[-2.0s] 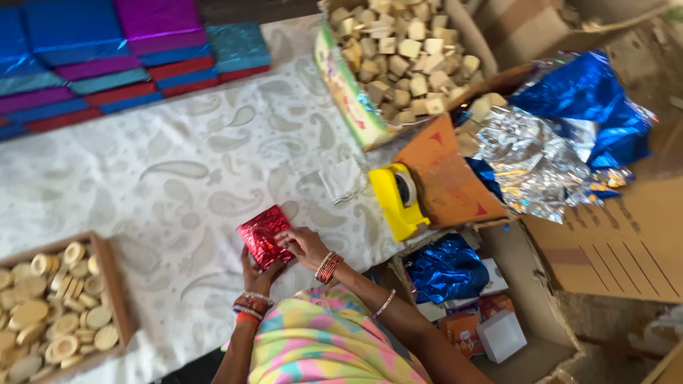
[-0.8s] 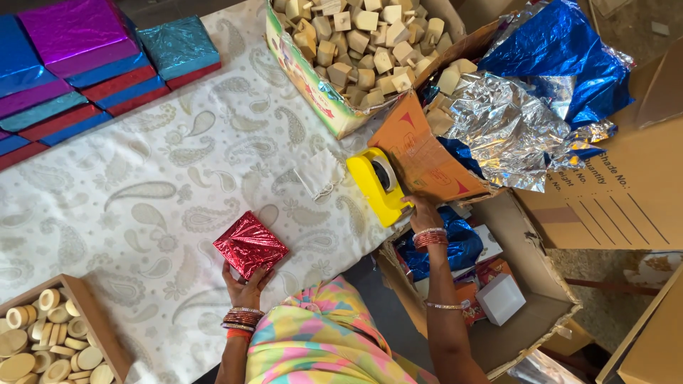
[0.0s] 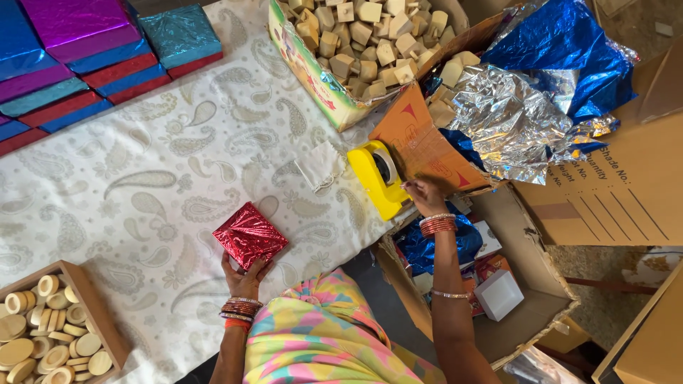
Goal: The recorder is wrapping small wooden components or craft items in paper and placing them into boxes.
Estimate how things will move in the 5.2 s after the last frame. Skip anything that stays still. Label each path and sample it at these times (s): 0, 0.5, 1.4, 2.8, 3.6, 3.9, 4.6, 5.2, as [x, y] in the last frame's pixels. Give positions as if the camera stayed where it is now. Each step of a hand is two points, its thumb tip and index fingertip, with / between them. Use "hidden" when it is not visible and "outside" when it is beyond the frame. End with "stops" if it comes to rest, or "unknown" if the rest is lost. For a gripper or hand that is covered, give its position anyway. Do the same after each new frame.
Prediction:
right hand: [408, 184]/[404, 185] [413, 204]/[418, 191] [407, 212]/[414, 196] [335, 250]/[333, 244] [276, 247]/[273, 249] [275, 249]/[271, 247] [275, 253]/[271, 247] [269, 248]/[273, 207]

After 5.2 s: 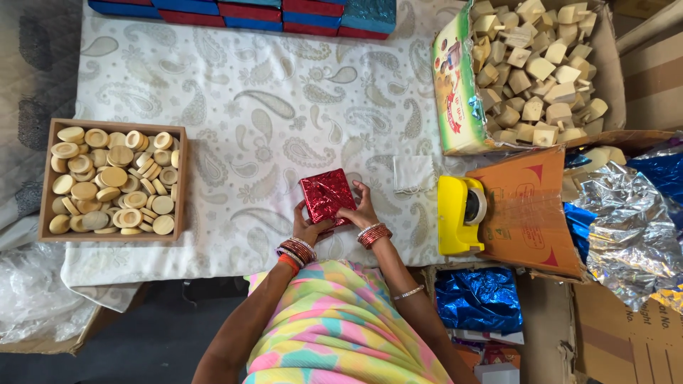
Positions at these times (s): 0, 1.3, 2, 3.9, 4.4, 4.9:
red foil-wrapped box: [328, 197] [333, 200] [338, 203] [384, 5] [380, 6] outside
left hand: [330, 221]/[308, 202] [280, 210]/[288, 210] [278, 218]/[281, 216] unknown
right hand: [335, 213]/[355, 181] [355, 196]/[357, 188] [362, 201]/[360, 197] [405, 12]/[409, 12] [400, 12]/[403, 13] [367, 69]/[381, 54]

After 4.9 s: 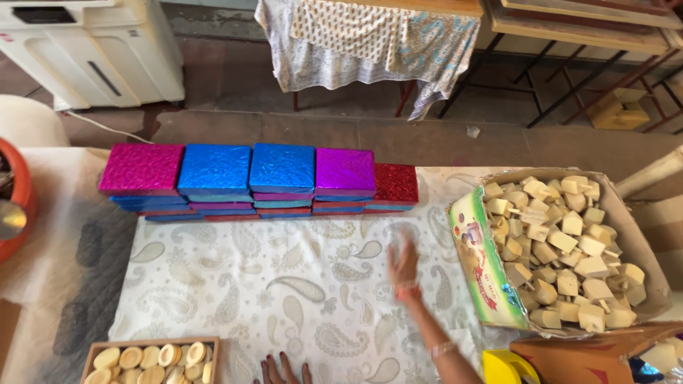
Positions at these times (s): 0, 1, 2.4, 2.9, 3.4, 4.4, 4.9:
left hand: [305, 363]/[280, 353] [308, 383]/[291, 356] unknown
right hand: [389, 245]/[401, 228] outside [534, 285]/[538, 264] [509, 251]/[501, 230] [520, 265]/[515, 243] [406, 355]/[411, 343] [439, 332]/[440, 301]

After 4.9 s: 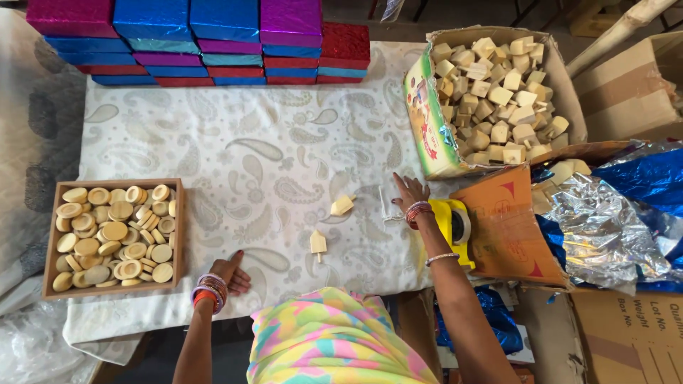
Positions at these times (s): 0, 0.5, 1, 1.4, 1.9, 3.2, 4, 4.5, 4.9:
wooden spinning top: [318, 243] [318, 243] [316, 241] [314, 240] [315, 234] [334, 208] [339, 202] [330, 226] [335, 229]
small white cloth pouch: [396, 203] [389, 202] [304, 227] [261, 238] [271, 232] [329, 238] [325, 217] [333, 212] [330, 223]
left hand: [240, 250]/[247, 279] [246, 253]/[251, 273] [288, 227]/[306, 226] [242, 233]/[258, 222] [257, 228]/[274, 218] [318, 215]/[340, 206] [323, 207]/[344, 203] [313, 210]/[334, 209] [332, 216]/[337, 214]
right hand: [394, 200]/[395, 173] [387, 198]/[395, 195] [303, 262]/[301, 238] [333, 241]/[316, 230] [315, 238]/[317, 214] [333, 217]/[332, 193] [335, 217]/[335, 191] [350, 211]/[363, 187] [346, 222]/[336, 220]

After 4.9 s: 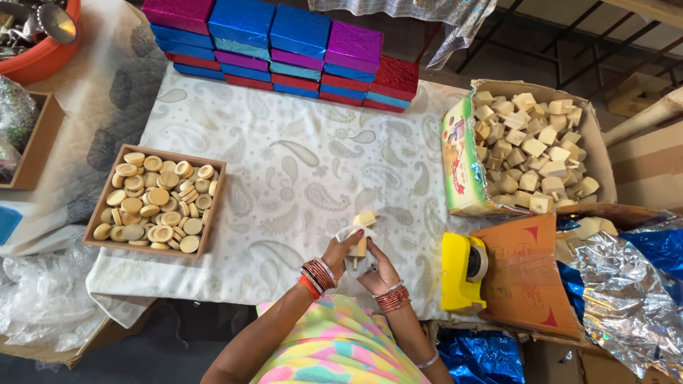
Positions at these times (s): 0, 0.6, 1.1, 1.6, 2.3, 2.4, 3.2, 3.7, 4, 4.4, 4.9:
wooden spinning top: [357, 245] [363, 239] [380, 226] [382, 220] [379, 194] [384, 204] [377, 206] [374, 213] [379, 222] [386, 227] [386, 225]
small white cloth pouch: [356, 237] [373, 229] [384, 206] [387, 199] [387, 212] [395, 199] [385, 216] [386, 214] [386, 205] [389, 210] [390, 210]
left hand: [358, 231]/[363, 231] [364, 243]/[353, 228] [377, 230]/[373, 215] [379, 227]/[377, 211] [381, 203]/[379, 189] [383, 209]/[381, 196] [376, 212]/[377, 198] [377, 223]/[367, 188] [387, 231]/[377, 191] [388, 238]/[386, 205] [387, 238]/[388, 208]
right hand: [370, 241]/[359, 237] [380, 241]/[362, 235] [397, 225]/[375, 227] [401, 217]/[377, 222] [390, 226]/[373, 234] [397, 221]/[376, 225] [388, 235]/[394, 209] [385, 233]/[392, 207] [390, 219]/[385, 207] [395, 219]/[389, 212] [395, 221]/[389, 218]

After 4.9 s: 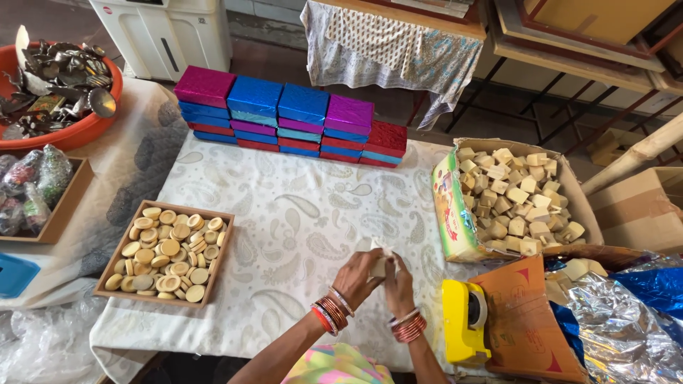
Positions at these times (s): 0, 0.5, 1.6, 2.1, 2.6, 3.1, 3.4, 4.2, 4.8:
wooden spinning top: [379, 267] [381, 274] [368, 268] [367, 270] [369, 267] [372, 265] [373, 272] [358, 277] [364, 284]
small white cloth pouch: [383, 254] [382, 256] [378, 257] [381, 259] [376, 261] [385, 264] [388, 257] [366, 269] [375, 266]
left hand: [380, 279]/[379, 250] [381, 286]/[379, 259] [373, 277]/[368, 260] [373, 278]/[370, 261] [369, 268]/[362, 258] [366, 268]/[366, 257] [366, 271]/[368, 261] [356, 275]/[360, 259] [361, 284]/[365, 272]
right hand: [388, 264]/[383, 262] [396, 268]/[386, 275] [375, 278]/[380, 254] [376, 276]/[378, 256] [378, 278]/[372, 267] [384, 283]/[387, 287] [385, 278]/[391, 255] [363, 292]/[366, 266] [370, 281]/[373, 258]

